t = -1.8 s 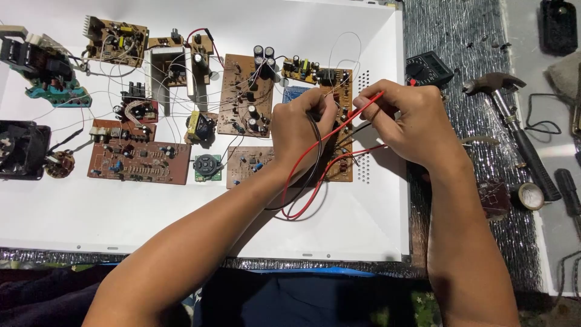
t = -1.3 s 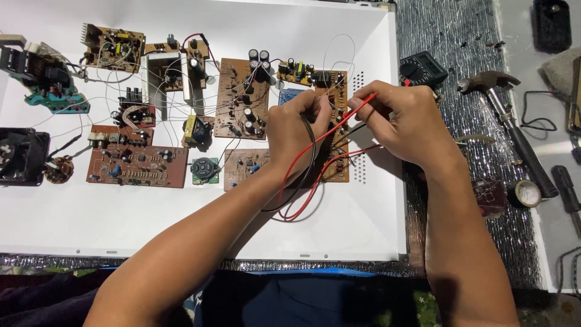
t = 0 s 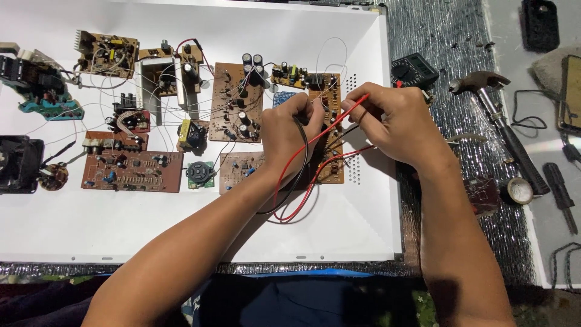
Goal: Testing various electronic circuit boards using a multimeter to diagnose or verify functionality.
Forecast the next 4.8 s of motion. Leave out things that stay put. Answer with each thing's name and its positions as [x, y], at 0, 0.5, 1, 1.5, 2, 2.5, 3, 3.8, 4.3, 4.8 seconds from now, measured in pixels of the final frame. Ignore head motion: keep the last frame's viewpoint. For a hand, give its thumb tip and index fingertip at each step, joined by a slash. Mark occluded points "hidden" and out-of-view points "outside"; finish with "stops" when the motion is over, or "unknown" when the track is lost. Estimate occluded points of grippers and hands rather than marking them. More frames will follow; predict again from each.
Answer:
red multimeter probe with lead: [354, 107] [355, 106] [354, 107] [355, 106] [358, 105] [353, 114] [354, 115] [355, 114] [350, 117] [349, 118]
black multimeter probe with lead: [300, 119] [300, 118] [300, 119] [299, 118] [295, 117] [305, 126] [305, 125] [277, 101] [288, 111] [289, 113]
left hand: [313, 100]/[311, 126] [314, 100]/[310, 127] [314, 99]/[310, 127] [314, 99]/[309, 126] [311, 99]/[307, 126] [316, 113]/[314, 135] [316, 111]/[314, 135] [294, 101]/[289, 117] [301, 110]/[297, 126] [302, 111]/[298, 128]
right hand: [347, 103]/[348, 109] [347, 103]/[348, 109] [348, 104]/[348, 110] [347, 105]/[348, 109] [353, 102]/[352, 113] [352, 111]/[350, 120] [349, 111]/[349, 121] [345, 109]/[346, 117] [346, 115]/[341, 122] [349, 116]/[343, 122]

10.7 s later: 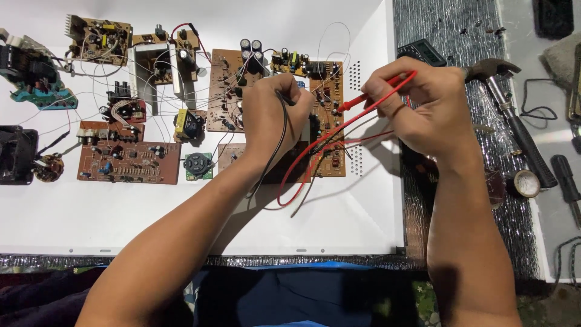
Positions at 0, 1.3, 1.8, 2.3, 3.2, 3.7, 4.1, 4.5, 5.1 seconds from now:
red multimeter probe with lead: [370, 93] [394, 63] [425, 55] [438, 43] [338, 130] [340, 115] [338, 144] [345, 135] [343, 136]
black multimeter probe with lead: [284, 97] [287, 87] [254, 89] [151, 226] [223, 202] [212, 193] [202, 201] [201, 197] [196, 198]
left hand: [301, 97]/[291, 113] [300, 76]/[286, 95] [260, 40]/[252, 97] [145, 168]/[154, 225] [228, 169]/[239, 200] [210, 163]/[221, 198] [202, 165]/[215, 200] [202, 163]/[210, 200] [201, 161]/[206, 202]
right hand: [371, 84]/[368, 90] [422, 40]/[418, 51] [458, 30]/[445, 44] [481, 17]/[464, 36] [338, 120]/[334, 124] [345, 118]/[335, 114] [336, 153]/[335, 147] [334, 143]/[328, 136] [332, 146]/[322, 136]

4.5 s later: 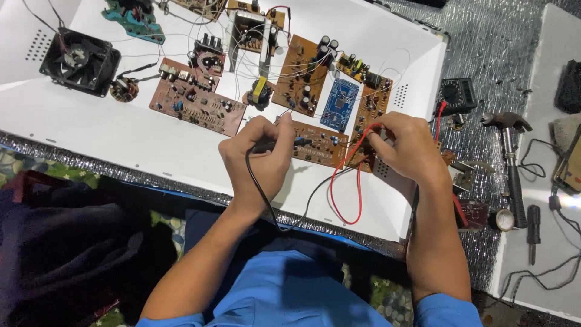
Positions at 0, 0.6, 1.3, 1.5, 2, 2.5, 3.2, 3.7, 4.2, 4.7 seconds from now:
red multimeter probe with lead: [383, 130] [383, 130] [388, 130] [388, 130] [389, 132] [388, 132] [390, 123] [388, 122] [387, 118] [398, 111]
right hand: [372, 134]/[368, 127] [371, 136]/[365, 125] [375, 134]/[370, 126] [376, 135]/[371, 128] [376, 138]/[369, 130] [376, 140]/[369, 130] [375, 124]/[369, 107] [370, 125]/[366, 114] [367, 126]/[365, 116] [376, 115]/[373, 105]

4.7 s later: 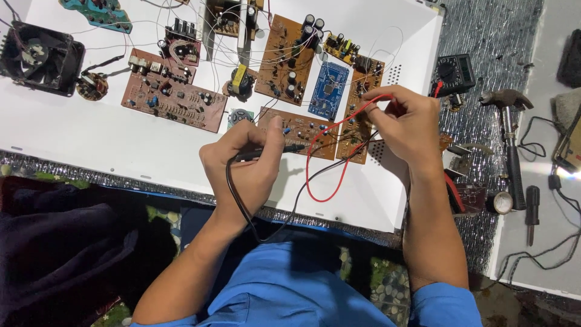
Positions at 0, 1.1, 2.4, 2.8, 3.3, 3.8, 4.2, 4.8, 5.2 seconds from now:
red multimeter probe with lead: [392, 103] [405, 100] [405, 96] [402, 97] [395, 96] [389, 92] [391, 94] stops
left hand: [277, 122]/[272, 157] [279, 125]/[273, 161] [283, 124]/[276, 160] stops
right hand: [369, 106]/[366, 96] [379, 96]/[385, 78] [385, 88]/[386, 83] [385, 96]/[384, 85] [378, 93]/[375, 85] [369, 91]/[369, 86] [372, 95]/[372, 91] [379, 98]/[376, 95] [378, 97]/[377, 95]

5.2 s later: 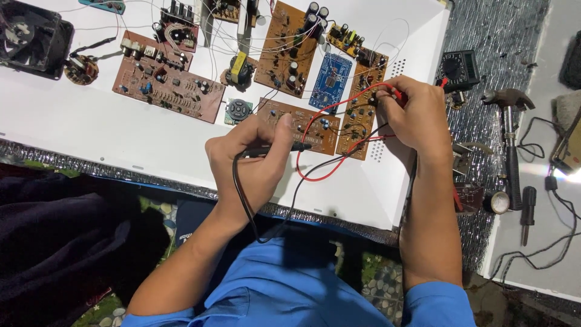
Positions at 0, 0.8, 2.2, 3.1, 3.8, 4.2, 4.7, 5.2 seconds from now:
red multimeter probe with lead: [397, 92] [399, 94] [375, 91] [394, 101] [401, 102] [397, 102] [397, 106] [396, 107]
black multimeter probe with lead: [276, 149] [275, 150] [283, 111] [292, 132] [347, 107] [354, 103] [343, 103] [339, 101]
left hand: [287, 118]/[278, 156] [286, 120]/[276, 157] [312, 83]/[296, 109] [320, 112]/[303, 133] [377, 101]/[353, 112] [375, 97]/[356, 107] [364, 91]/[344, 107] [360, 93]/[340, 110]
right hand: [382, 92]/[380, 89] [382, 93]/[381, 87] [390, 89]/[391, 83] [406, 100]/[406, 94] [408, 98]/[407, 95] [400, 98]/[399, 95] [402, 102]/[400, 98] [400, 103]/[398, 100]

